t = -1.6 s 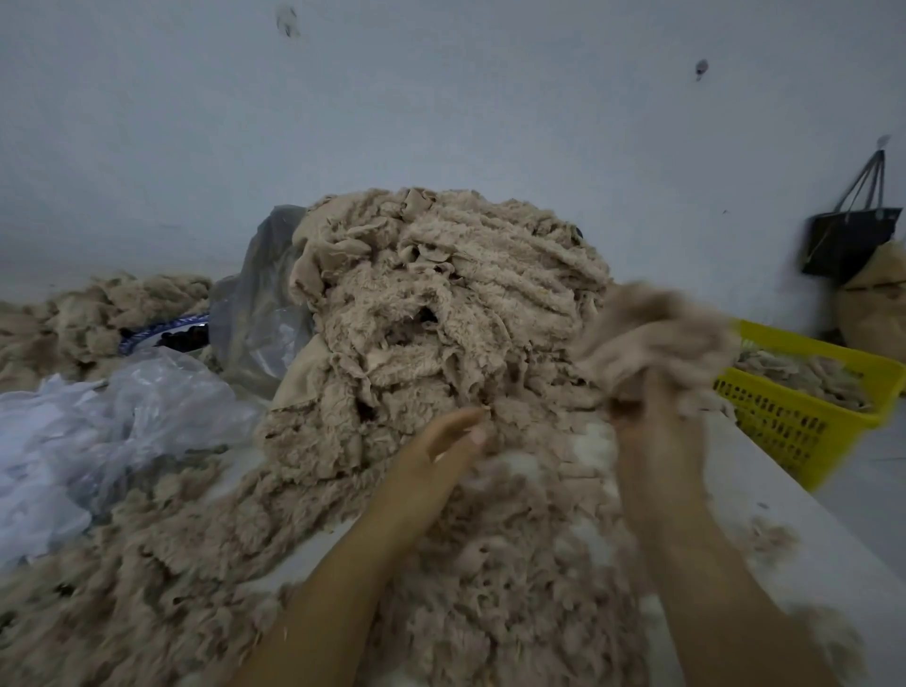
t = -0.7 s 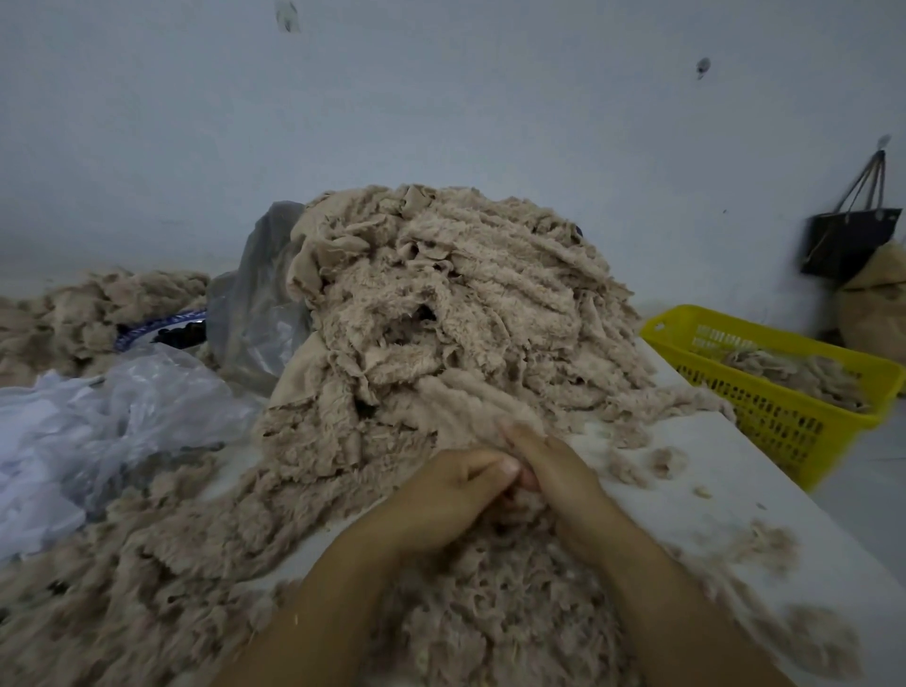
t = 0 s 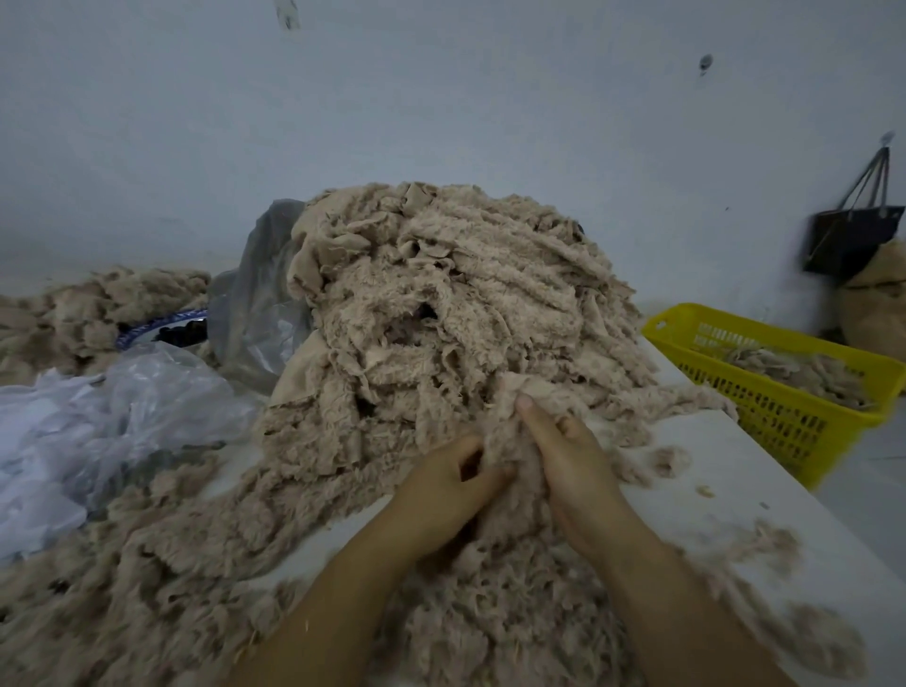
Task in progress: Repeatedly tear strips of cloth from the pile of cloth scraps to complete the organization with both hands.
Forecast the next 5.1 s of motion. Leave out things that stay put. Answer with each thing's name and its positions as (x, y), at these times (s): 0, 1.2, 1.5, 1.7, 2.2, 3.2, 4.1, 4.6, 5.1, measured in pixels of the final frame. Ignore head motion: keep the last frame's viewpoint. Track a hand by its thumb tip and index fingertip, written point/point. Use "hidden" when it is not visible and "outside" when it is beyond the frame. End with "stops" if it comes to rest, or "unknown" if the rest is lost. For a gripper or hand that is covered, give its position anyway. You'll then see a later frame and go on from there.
beige fleece cloth scrap: (515, 460) (433, 403) (421, 397) (351, 406) (423, 417) (460, 467) (421, 473) (513, 508) (514, 451)
left hand: (517, 457)/(515, 465) (391, 377)/(425, 360) (376, 378)/(406, 359) (333, 380)/(344, 359) (393, 378)/(413, 357) (455, 420)/(473, 420) (396, 372)/(410, 377) (546, 464)/(511, 509) (366, 391)/(373, 387)
right hand: (515, 396)/(494, 415) (513, 396)/(498, 391) (471, 427)/(482, 461) (531, 392)/(511, 457) (485, 419)/(471, 435) (469, 437)/(464, 421) (613, 368)/(592, 424) (502, 415)/(501, 438) (568, 389)/(576, 419)

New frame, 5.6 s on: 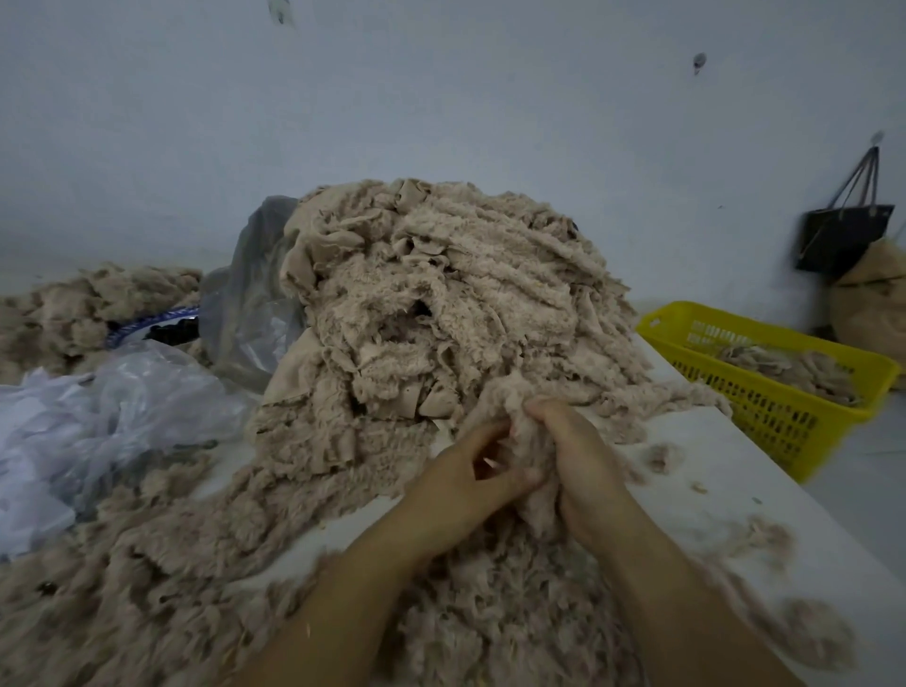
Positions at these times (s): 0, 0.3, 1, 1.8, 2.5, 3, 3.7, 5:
beige fleece cloth scrap: (521, 439) (513, 443) (777, 424) hidden hidden hidden hidden hidden
beige fleece cloth scrap: hidden hidden (317, 397) (476, 423) (469, 440) (463, 458) (492, 463) (495, 404)
left hand: (548, 468)/(534, 433) (507, 434)/(523, 446) (330, 399)/(307, 385) (523, 477)/(505, 503) (361, 392)/(378, 380) (459, 408)/(493, 414) (473, 393)/(502, 419) (420, 401)/(431, 428)
right hand: (518, 398)/(511, 414) (508, 380)/(485, 400) (705, 394)/(632, 400) (509, 410)/(508, 430) (560, 386)/(544, 383) (507, 395)/(466, 422) (499, 400)/(481, 408) (565, 381)/(550, 380)

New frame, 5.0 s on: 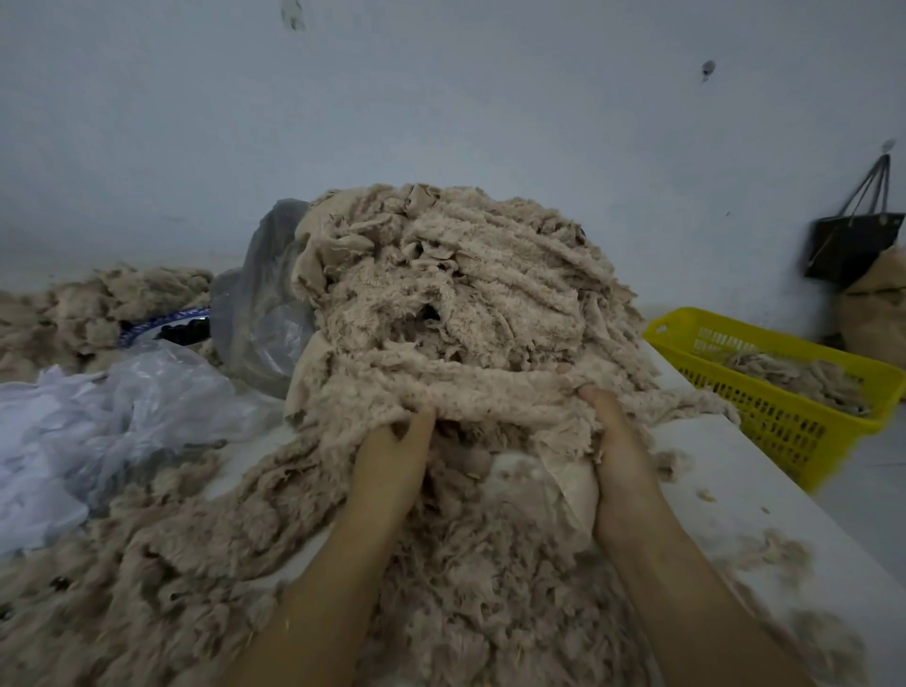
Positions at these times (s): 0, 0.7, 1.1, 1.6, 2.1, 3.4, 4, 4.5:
beige fleece cloth scrap: (503, 408) (534, 402) (516, 410) (551, 460) (447, 442) (523, 424) (768, 438) hidden
beige fleece cloth scrap: hidden hidden hidden (331, 405) (331, 405) (331, 405) (342, 390) (451, 438)
left hand: (427, 404)/(438, 430) (407, 383)/(404, 451) (370, 391)/(371, 402) (414, 382)/(450, 406) (384, 385)/(409, 371) (433, 373)/(422, 442) (377, 426)/(332, 393) (554, 473)/(547, 500)
right hand: (573, 386)/(557, 385) (657, 396)/(662, 389) (619, 389)/(602, 395) (599, 382)/(581, 393) (464, 449)/(474, 472) (574, 388)/(577, 387) (635, 388)/(584, 398) (513, 424)/(497, 446)

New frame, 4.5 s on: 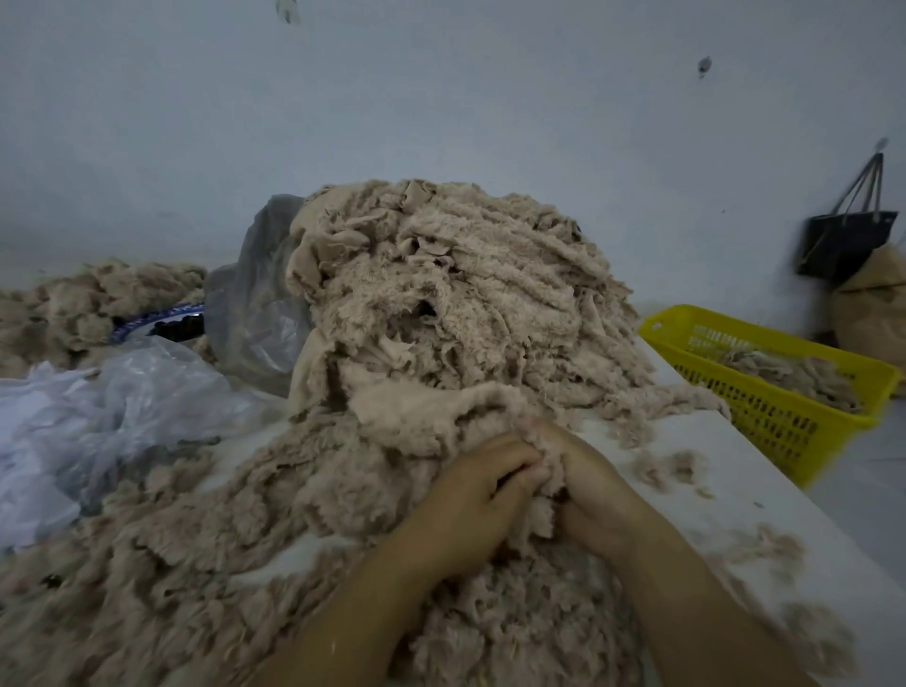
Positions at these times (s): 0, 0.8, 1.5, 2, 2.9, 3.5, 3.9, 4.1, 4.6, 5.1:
beige fleece cloth scrap: (446, 432) (433, 423) (435, 403) (450, 397) (460, 458) (478, 459) (405, 404) (413, 419) (471, 427) (430, 429)
left hand: (549, 468)/(542, 494) (378, 380)/(414, 375) (339, 367)/(370, 360) (431, 379)/(463, 376) (477, 440)/(473, 470) (459, 396)/(444, 461) (384, 376)/(400, 373) (355, 386)/(349, 382) (452, 391)/(480, 420) (353, 366)/(411, 374)
right hand: (509, 420)/(493, 441) (502, 450)/(494, 438) (543, 434)/(558, 399) (466, 450)/(472, 471) (553, 372)/(523, 392) (518, 383)/(529, 452) (441, 449)/(436, 453) (480, 463)/(502, 474) (521, 446)/(499, 441) (518, 470)/(489, 434)

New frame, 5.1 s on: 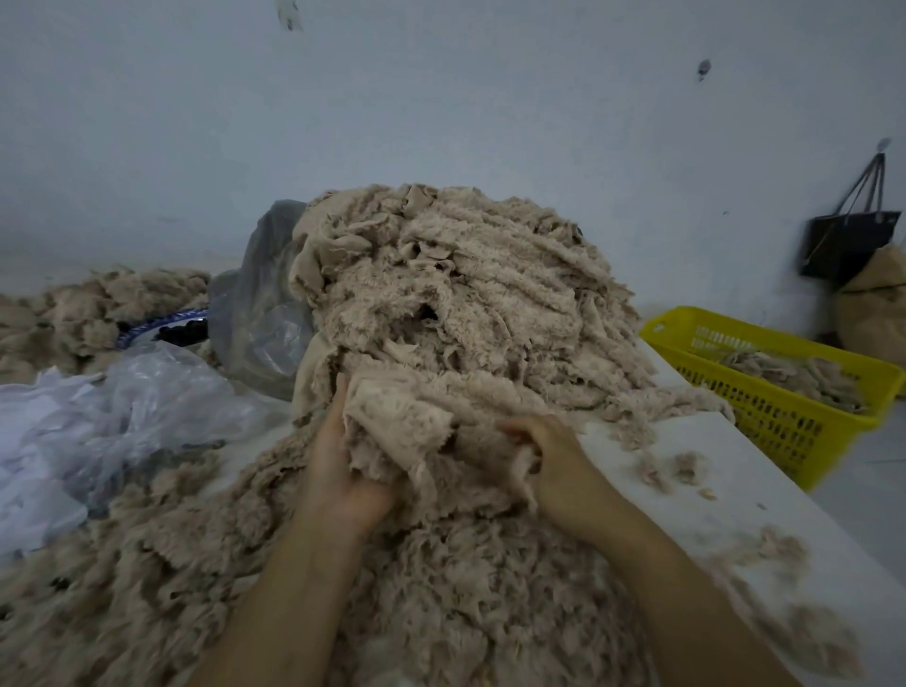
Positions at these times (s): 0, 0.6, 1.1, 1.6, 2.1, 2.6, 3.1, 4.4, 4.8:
beige fleece cloth scrap: (432, 432) (437, 411) (414, 401) (451, 412) (429, 397) (451, 406) (438, 413) (458, 448) (448, 446)
left hand: (356, 370)/(413, 378) (405, 383)/(429, 368) (371, 373)/(385, 347) (422, 389)/(454, 380) (399, 385)/(408, 366) (451, 399)/(467, 381) (408, 385)/(432, 388) (444, 403)/(469, 406) (398, 377)/(426, 374)
right hand: (520, 472)/(491, 437) (473, 427)/(478, 406) (574, 409)/(589, 436) (495, 418)/(481, 438) (473, 437)/(486, 459) (475, 420)/(490, 456) (574, 398)/(561, 440) (476, 453)/(477, 464) (571, 430)/(563, 413)

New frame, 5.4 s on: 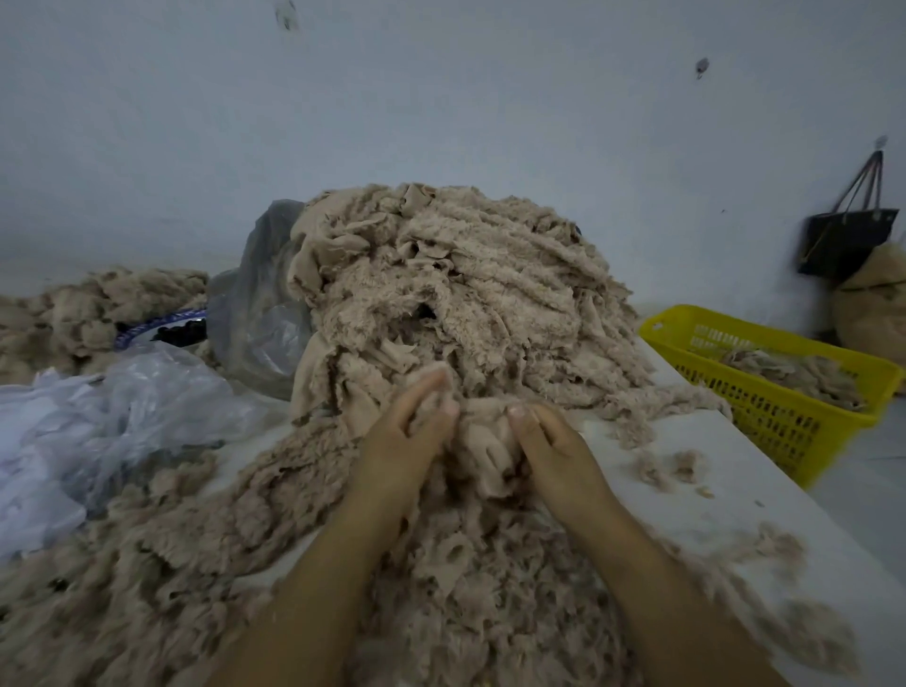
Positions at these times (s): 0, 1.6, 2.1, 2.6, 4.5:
beige fleece cloth scrap: (478, 442) (389, 425) (398, 425) (406, 424) (477, 444)
left hand: (453, 394)/(456, 363) (381, 393)/(392, 386) unknown
right hand: (512, 407)/(511, 443) (518, 423)/(524, 456) (467, 425)/(453, 409) (541, 407)/(549, 434) (460, 427)/(455, 428)

